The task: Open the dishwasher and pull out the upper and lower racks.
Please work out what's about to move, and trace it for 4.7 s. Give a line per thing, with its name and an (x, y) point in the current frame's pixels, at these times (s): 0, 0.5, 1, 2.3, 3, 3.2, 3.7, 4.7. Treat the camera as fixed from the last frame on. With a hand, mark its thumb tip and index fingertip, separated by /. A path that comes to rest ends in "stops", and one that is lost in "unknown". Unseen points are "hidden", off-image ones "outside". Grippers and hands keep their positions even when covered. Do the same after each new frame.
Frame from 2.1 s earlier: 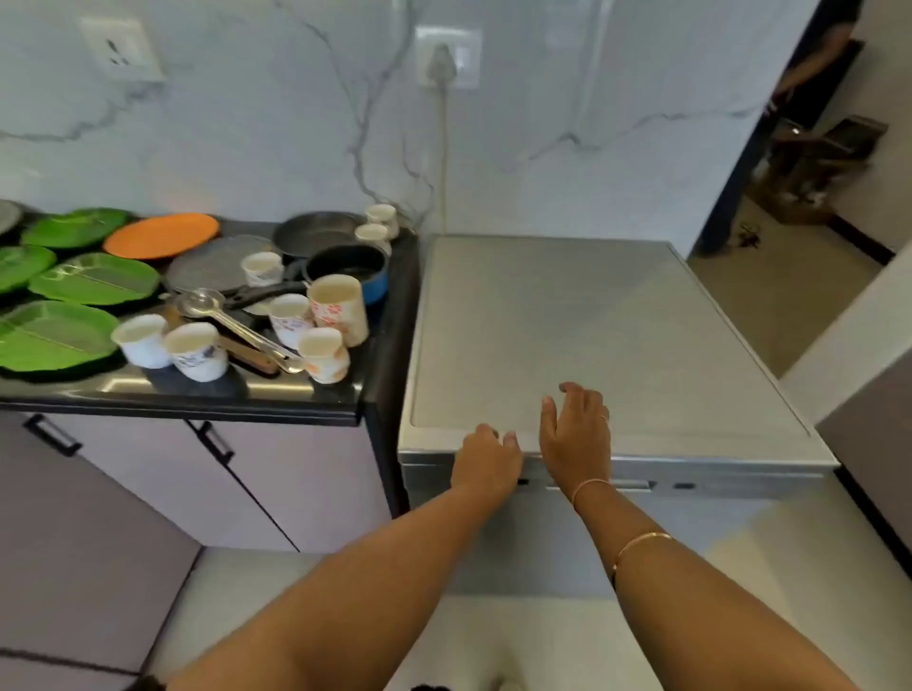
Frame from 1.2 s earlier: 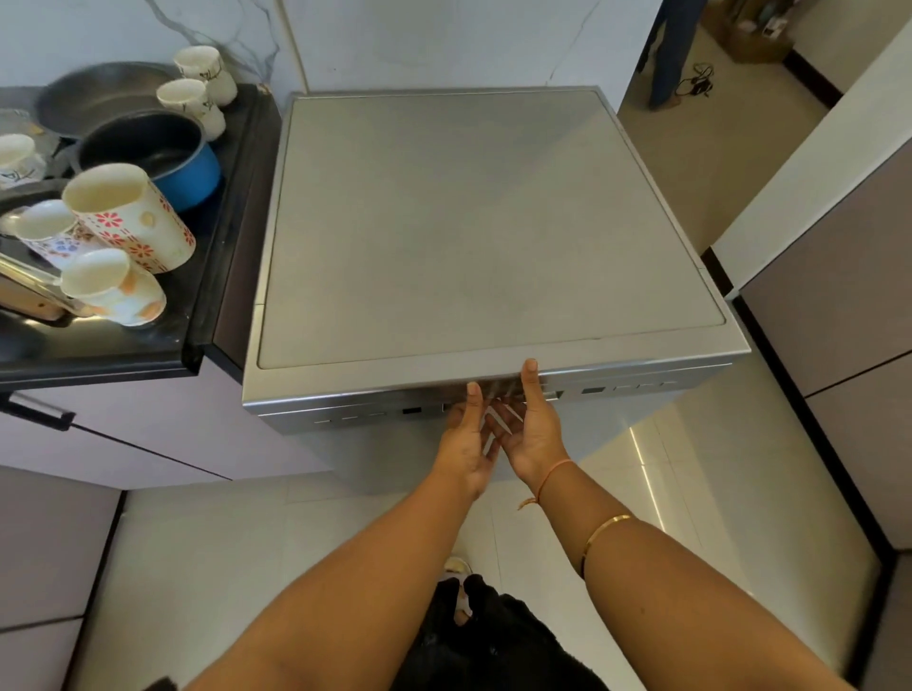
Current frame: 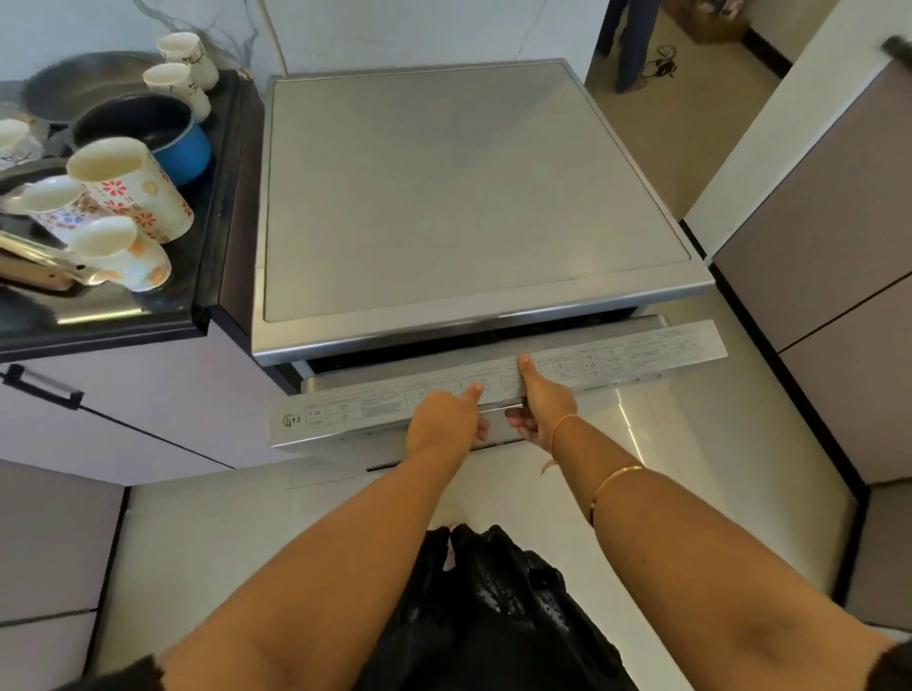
silver dishwasher door: (499, 392) (520, 477) (508, 539) (487, 528) (477, 525) stops
upper wire dishwasher rack: hidden (465, 364) (465, 364) (465, 364) (465, 364) (465, 364) (460, 336) (506, 499)
left hand: (479, 380)/(487, 429) (508, 515)/(476, 437) outside/(501, 646) (497, 682)/(495, 671) (441, 440)/(444, 398) (437, 399)/(435, 350) (437, 397)/(432, 361) (488, 673)/(490, 669)
right hand: (520, 353)/(509, 393) (563, 472)/(566, 449) (568, 672)/(550, 648) outside/(514, 683) (492, 450)/(478, 407) (477, 405)/(465, 358) (476, 404)/(465, 356) (534, 664)/(536, 669)

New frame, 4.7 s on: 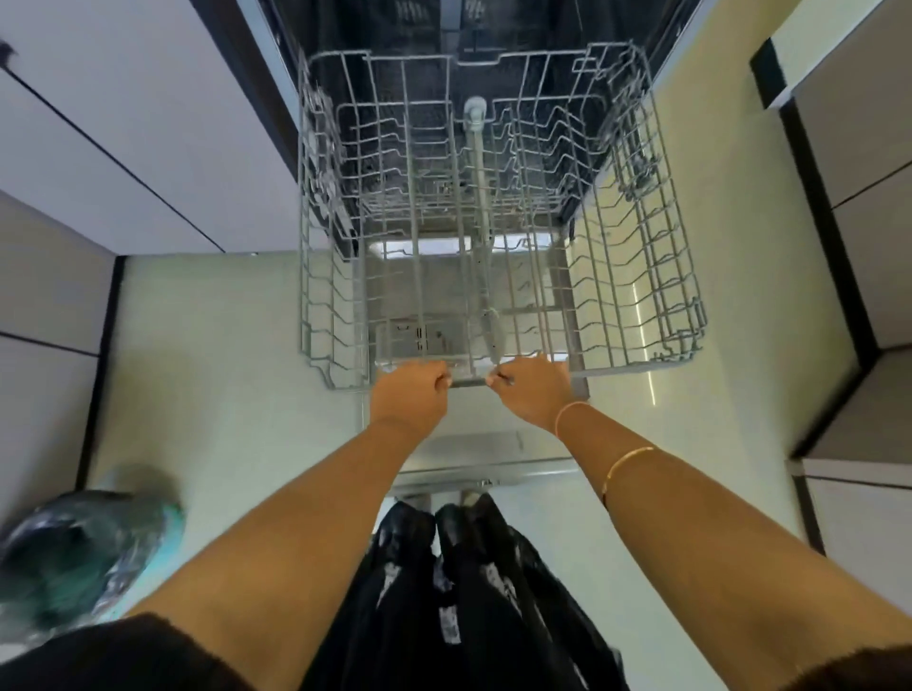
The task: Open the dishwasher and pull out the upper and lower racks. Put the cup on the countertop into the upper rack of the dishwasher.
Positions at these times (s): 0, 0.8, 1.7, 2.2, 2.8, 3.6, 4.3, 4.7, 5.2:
small cup with orange pattern: hidden outside outside outside outside (404, 273) (401, 341) stops
left hand: (442, 367)/(445, 371) (367, 289)/(369, 253) outside outside outside (317, 276)/(337, 279) (319, 318)/(316, 323) (320, 318)/(315, 324) (312, 250)/(336, 251)
right hand: (491, 369)/(493, 383) (422, 286)/(429, 279) outside outside outside (358, 246)/(421, 271) (368, 339)/(413, 323) (382, 342)/(431, 327) (372, 274)/(405, 250)

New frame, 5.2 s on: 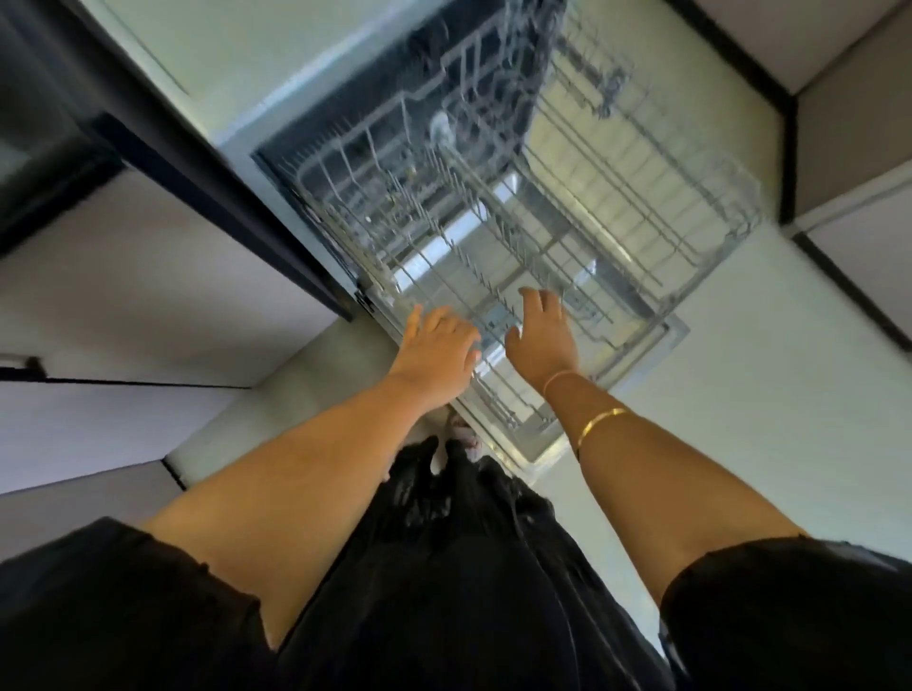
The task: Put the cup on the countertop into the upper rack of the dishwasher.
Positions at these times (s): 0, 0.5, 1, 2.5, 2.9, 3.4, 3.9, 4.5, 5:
small cup with red and blue flowers: outside outside outside (537, 272) (514, 299) (515, 288) (499, 293) stops
small white cup with dark motif: outside outside outside outside outside outside outside outside (215, 214)
left hand: (476, 343)/(478, 329) (129, 135)/(88, 85) outside (471, 340)/(454, 315) (470, 335)/(456, 319) (472, 339)/(464, 313) (129, 228)/(75, 169) outside (245, 224)/(215, 217)
right hand: (517, 327)/(523, 290) (329, 130)/(314, 88) (85, 113)/(48, 70) (501, 296)/(520, 262) (505, 312)/(515, 279) (487, 305)/(519, 258) (265, 228)/(262, 199) (12, 219)/outside (241, 266)/(238, 168)

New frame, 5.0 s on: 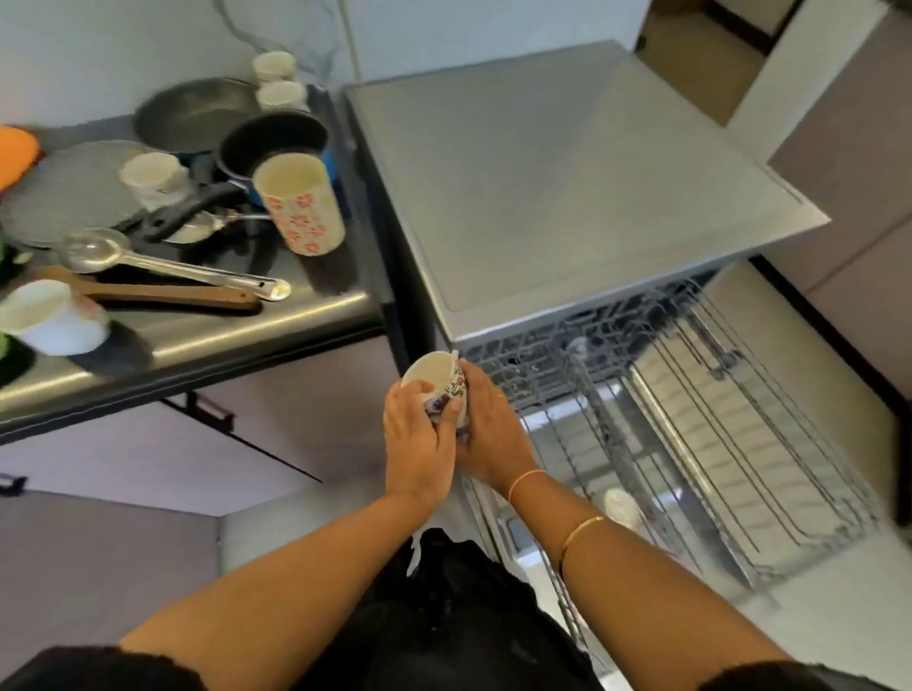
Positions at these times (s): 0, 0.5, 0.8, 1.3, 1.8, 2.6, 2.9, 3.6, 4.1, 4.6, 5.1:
small white cup with dark motif: (437, 386) (601, 455) (574, 458) stops
small plain white cup: (54, 318) hidden hidden hidden hidden (40, 309) (63, 326) (496, 432) (567, 414) (558, 425) (549, 429)
left hand: (454, 399)/(433, 385) (535, 498)/(520, 449) (541, 500)/(527, 455) (540, 498)/(525, 455) (526, 479)/(506, 430) (81, 308)/(2, 309) (86, 322)/(85, 340) (492, 436)/(486, 437) (538, 496)/(532, 458) (544, 499)/(540, 469) (543, 500)/(540, 472)
right hand: (432, 421)/(458, 358) (592, 481)/(617, 438) (574, 482)/(584, 440) (571, 471)/(584, 433) (537, 439)/(547, 406) (231, 360)/(219, 329) (248, 358)/(239, 311) (480, 451)/(507, 405) (561, 431)/(579, 396) (560, 441)/(559, 396) (547, 451)/(553, 399)

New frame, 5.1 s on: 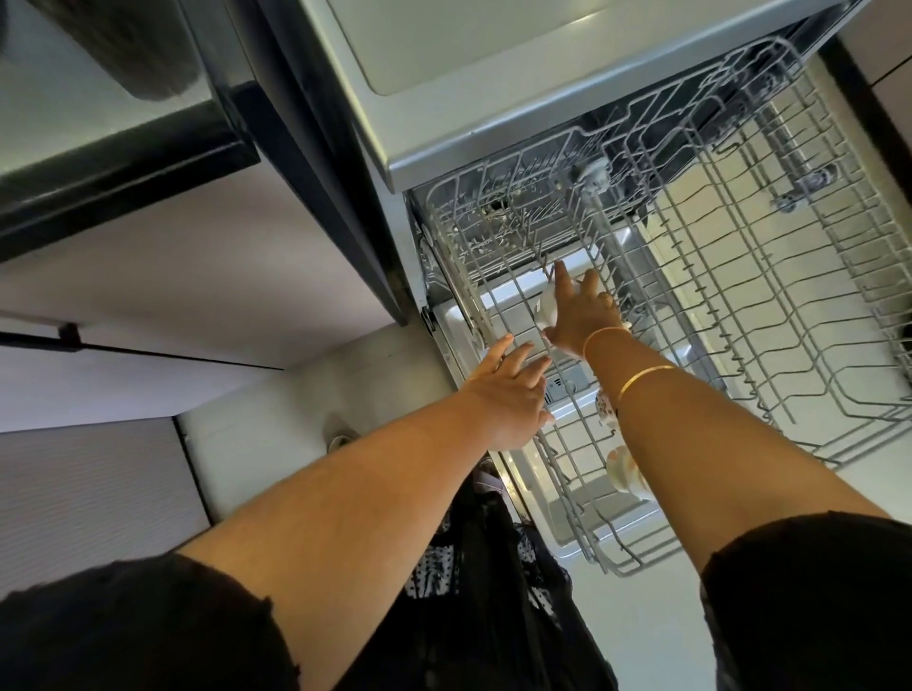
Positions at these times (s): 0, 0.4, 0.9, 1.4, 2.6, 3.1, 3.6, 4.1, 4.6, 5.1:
small plain white cup: (556, 302) (565, 281) (570, 289) stops
tall mug with red flowers: outside outside outside outside outside outside (758, 91) (648, 260) (584, 200) (549, 236)
left hand: (554, 408)/(547, 366) (554, 409)/(547, 368) (554, 410)/(546, 369) (533, 398)/(528, 326) outside (126, 67)/outside (584, 239)/(567, 191) (553, 373)/(504, 283) (532, 402)/(500, 311) (532, 406)/(501, 318)
right hand: (552, 331)/(561, 259) (549, 304)/(578, 246) (582, 312)/(579, 248) (540, 292)/(538, 247) outside outside outside (707, 221)/(639, 236) (563, 236)/(593, 143) (554, 256)/(524, 214)

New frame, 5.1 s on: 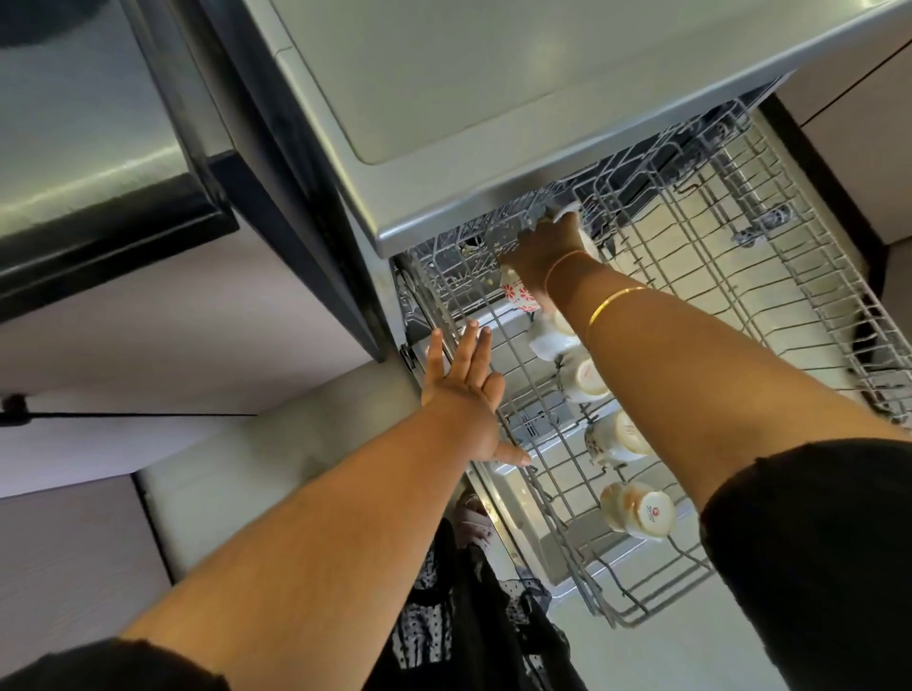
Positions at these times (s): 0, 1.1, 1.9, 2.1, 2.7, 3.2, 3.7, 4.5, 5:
tall mug with red flowers: (530, 278) (510, 267) (520, 264) (531, 257) (531, 257) (531, 257) hidden hidden hidden
left hand: (526, 454)/(487, 362) (526, 453)/(493, 368) (527, 453)/(495, 359) (522, 441)/(485, 345) (157, 286)/(188, 255) outside outside unknown
right hand: (537, 298)/(505, 257) (514, 294)/(490, 214) (495, 292)/(514, 218) (507, 317)/(515, 254) (161, 209)/(167, 210) outside outside unknown

